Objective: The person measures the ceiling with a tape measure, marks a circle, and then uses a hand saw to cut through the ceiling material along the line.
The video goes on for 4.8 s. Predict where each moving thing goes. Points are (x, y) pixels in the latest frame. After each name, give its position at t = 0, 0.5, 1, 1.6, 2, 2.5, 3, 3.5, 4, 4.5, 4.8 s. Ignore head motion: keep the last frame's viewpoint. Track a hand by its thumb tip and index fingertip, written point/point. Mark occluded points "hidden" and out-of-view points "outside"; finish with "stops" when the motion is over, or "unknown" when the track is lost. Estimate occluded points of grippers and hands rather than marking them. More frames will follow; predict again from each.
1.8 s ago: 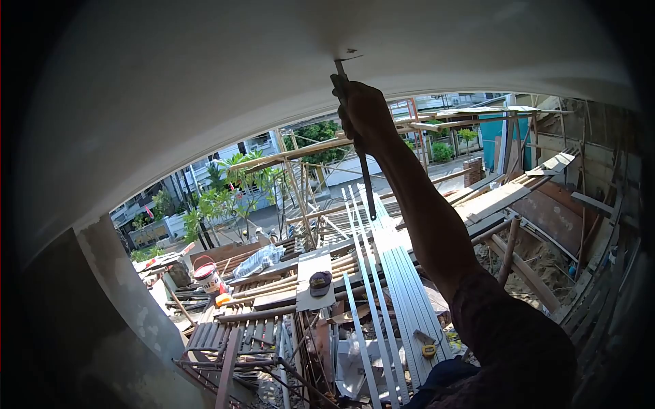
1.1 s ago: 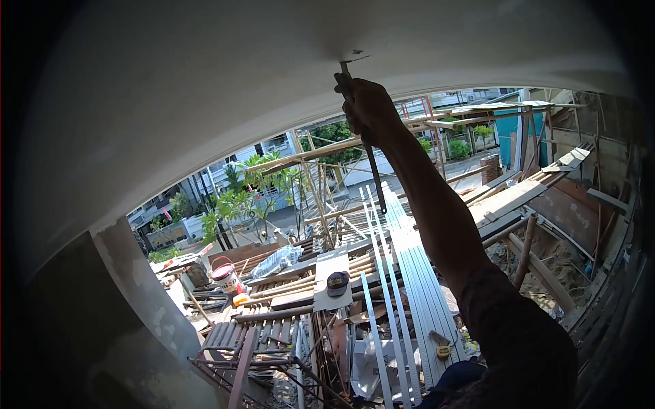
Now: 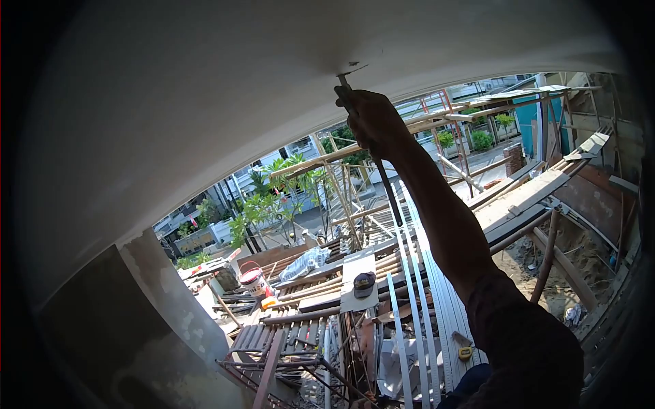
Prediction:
thin hand saw blade with green handle: (372, 145) (370, 149) (366, 152) (368, 154) (352, 182) (358, 200) (359, 157) (345, 160) (375, 139) (373, 143) (370, 142)
left hand: (364, 396)/(358, 394) (166, 110)/(195, 116) (164, 107)/(193, 107) (164, 109)/(189, 102) (261, 133)/(266, 141) (325, 147)/(328, 156) (316, 144)/(315, 146) (309, 183)/(310, 183) (201, 114)/(205, 132) (196, 96)/(203, 104) (197, 96)/(205, 97)
right hand: (348, 88)/(338, 100) (350, 89)/(339, 104) (346, 92)/(337, 109) (357, 96)/(350, 115) (326, 146)/(322, 155) (356, 184)/(346, 189) (356, 135)/(352, 127) (344, 131)/(341, 120) (363, 108)/(352, 102) (363, 110)/(349, 105) (359, 106)/(345, 102)

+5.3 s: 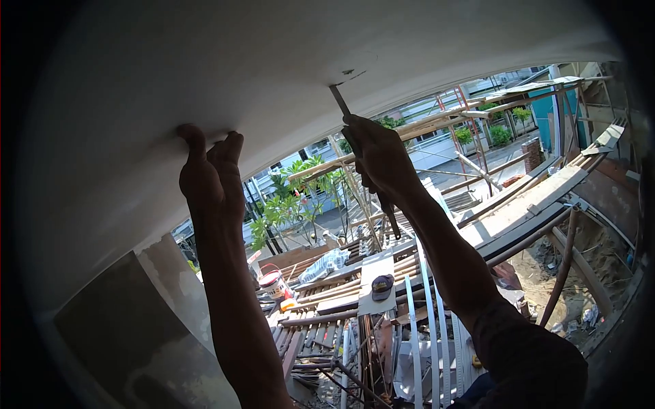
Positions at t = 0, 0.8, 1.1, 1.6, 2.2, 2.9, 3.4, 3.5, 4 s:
thin hand saw blade with green handle: (368, 161) (362, 161) (360, 164) (358, 162) (360, 163) (358, 166) (362, 171) (355, 166) (359, 169)
right hand: (353, 120)/(341, 117) (349, 122)/(338, 117) (349, 127)/(336, 123) (350, 128)/(335, 125) (346, 126)/(331, 122) (343, 123)/(330, 120) (350, 134)/(334, 126) (345, 127)/(330, 120) (345, 124)/(332, 122)

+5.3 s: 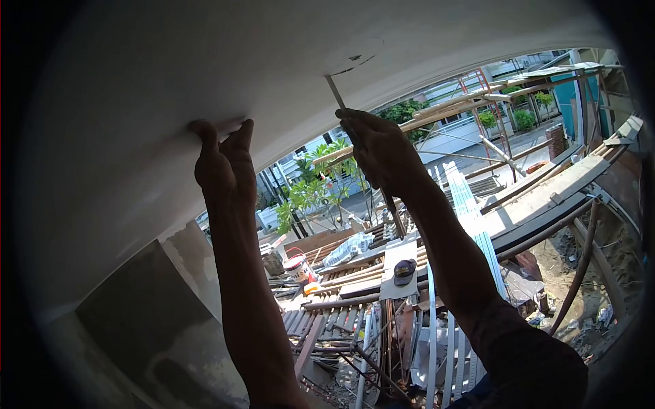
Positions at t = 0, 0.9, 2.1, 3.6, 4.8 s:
left hand: (201, 119)/(205, 108) (199, 118)/(210, 108) (196, 119)/(207, 107) (195, 119)/(204, 104) (230, 128)/(250, 125)
right hand: (349, 135)/(338, 119) (361, 135)/(348, 127) (349, 109)/(335, 110) (352, 109)/(336, 108) (347, 121)/(330, 122)

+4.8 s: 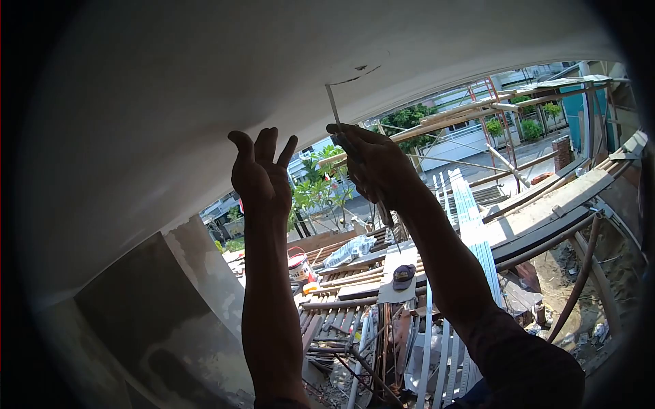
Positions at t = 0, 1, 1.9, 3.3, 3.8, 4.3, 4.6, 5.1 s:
thin hand saw blade with green handle: (360, 168) (374, 165) (382, 159) (366, 176) (360, 165) (381, 173) stops
left hand: (237, 132)/(256, 128) (339, 117)/(353, 119) (349, 115)/(360, 115) (335, 119)/(351, 120) (332, 109)/(346, 110) (345, 116)/(359, 119) (342, 109)/(361, 111) (342, 113)/(360, 117)
right hand: (350, 131)/(334, 130) (369, 138)/(359, 158) (379, 135)/(366, 145) (368, 149)/(348, 137) (363, 153)/(356, 133) (384, 141)/(365, 148) (387, 134)/(364, 151) (383, 141)/(357, 155)

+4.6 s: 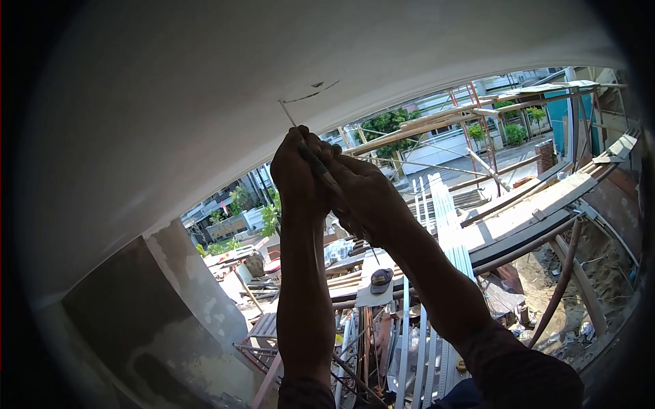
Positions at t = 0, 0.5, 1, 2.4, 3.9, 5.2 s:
thin hand saw blade with green handle: (331, 181) (329, 184) (335, 188) (322, 186) (339, 191) (334, 175)
left hand: (296, 128)/(312, 129) (296, 132)/(312, 135) (301, 136)/(315, 141) (292, 123)/(308, 129) (307, 136)/(325, 138) (298, 115)/(312, 123)
right hand: (332, 153)/(314, 168) (330, 159)/(308, 172) (356, 174)/(325, 177) (330, 162)/(315, 178) (349, 174)/(331, 187) (338, 161)/(317, 169)

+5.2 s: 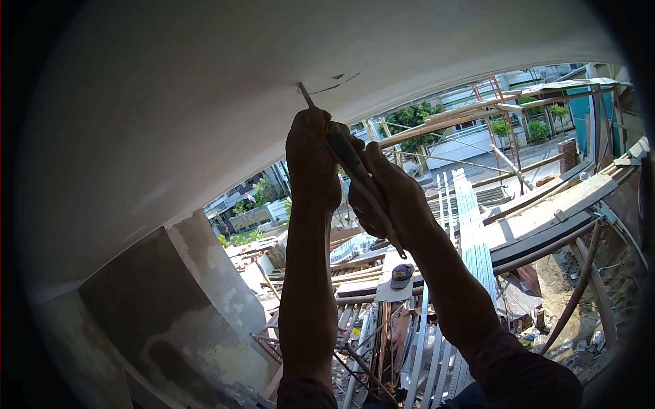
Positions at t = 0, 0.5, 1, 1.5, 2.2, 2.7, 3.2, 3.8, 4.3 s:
thin hand saw blade with green handle: (354, 168) (344, 168) (360, 173) (358, 167) (361, 147) (376, 159) (369, 136) (391, 154) (400, 155)
left hand: (317, 107)/(332, 115) (312, 103)/(329, 112) (317, 115)/(334, 118) (316, 98)/(330, 107) (321, 95)/(337, 98) (326, 96)/(347, 103) (336, 80)/(338, 84) (336, 85)/(355, 99) (376, 102)/(384, 112)
right hand: (358, 154)/(337, 162) (345, 165)/(346, 178) (352, 171)/(354, 188) (349, 152)/(349, 184) (350, 140)/(353, 172) (364, 142)/(363, 178) (353, 113)/(346, 144) (381, 134)/(368, 149) (393, 130)/(377, 149)

